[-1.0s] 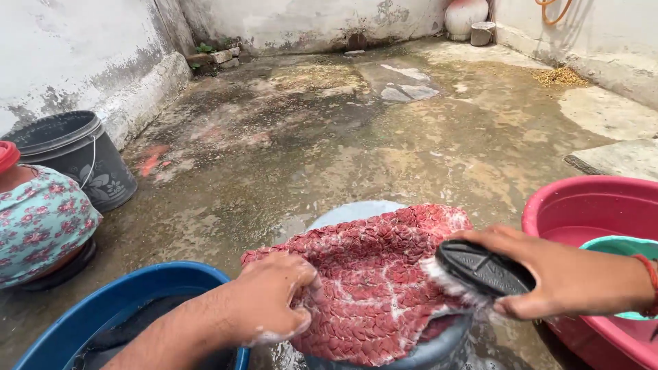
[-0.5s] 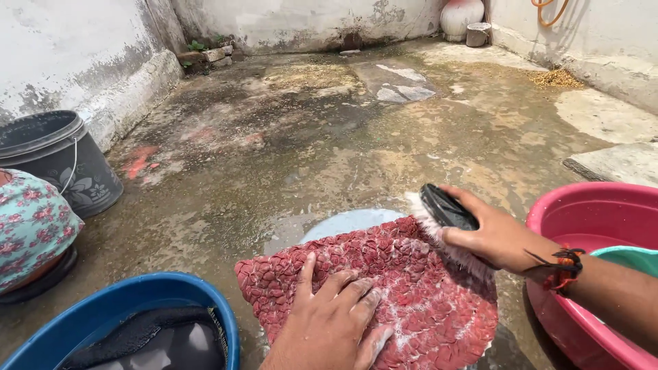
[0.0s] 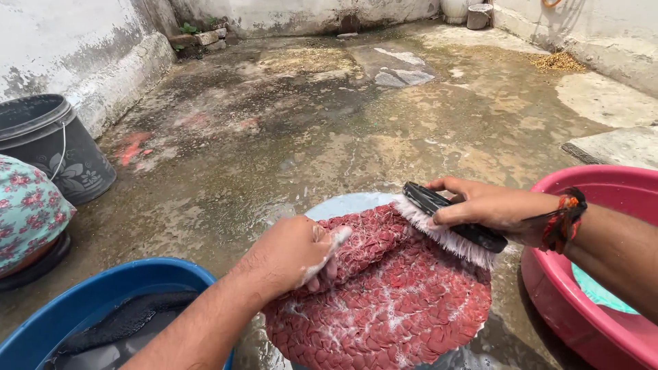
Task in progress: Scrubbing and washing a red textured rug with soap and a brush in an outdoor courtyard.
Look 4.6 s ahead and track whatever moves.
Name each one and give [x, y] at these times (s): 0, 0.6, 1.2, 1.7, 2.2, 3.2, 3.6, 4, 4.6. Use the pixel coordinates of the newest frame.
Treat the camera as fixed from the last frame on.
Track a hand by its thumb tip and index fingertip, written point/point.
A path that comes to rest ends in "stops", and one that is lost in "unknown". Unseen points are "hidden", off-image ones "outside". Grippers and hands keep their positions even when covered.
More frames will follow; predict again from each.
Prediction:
red braided rug: [378, 286] [376, 285] [367, 275] [372, 278] [367, 265] [364, 284] [370, 278] [367, 268] [367, 274]
black scrub brush with white bristles: [450, 223] [455, 214] [399, 240] [408, 288] [463, 215] [456, 250] [390, 303] [393, 206] [443, 241]
left hand: [345, 239]/[318, 270] [321, 232]/[321, 224] [344, 243]/[327, 208] [341, 262]/[326, 228] [340, 257]/[325, 227] [336, 269]/[324, 227] [337, 269]/[323, 228] [330, 264]/[314, 226] [329, 267]/[319, 240]
right hand: [432, 215]/[425, 194] [439, 223]/[426, 183] [395, 249]/[382, 202] [410, 316]/[391, 265] [433, 256]/[424, 207] [445, 285]/[435, 238] [398, 292]/[384, 242] [387, 234]/[379, 198] [438, 270]/[413, 223]

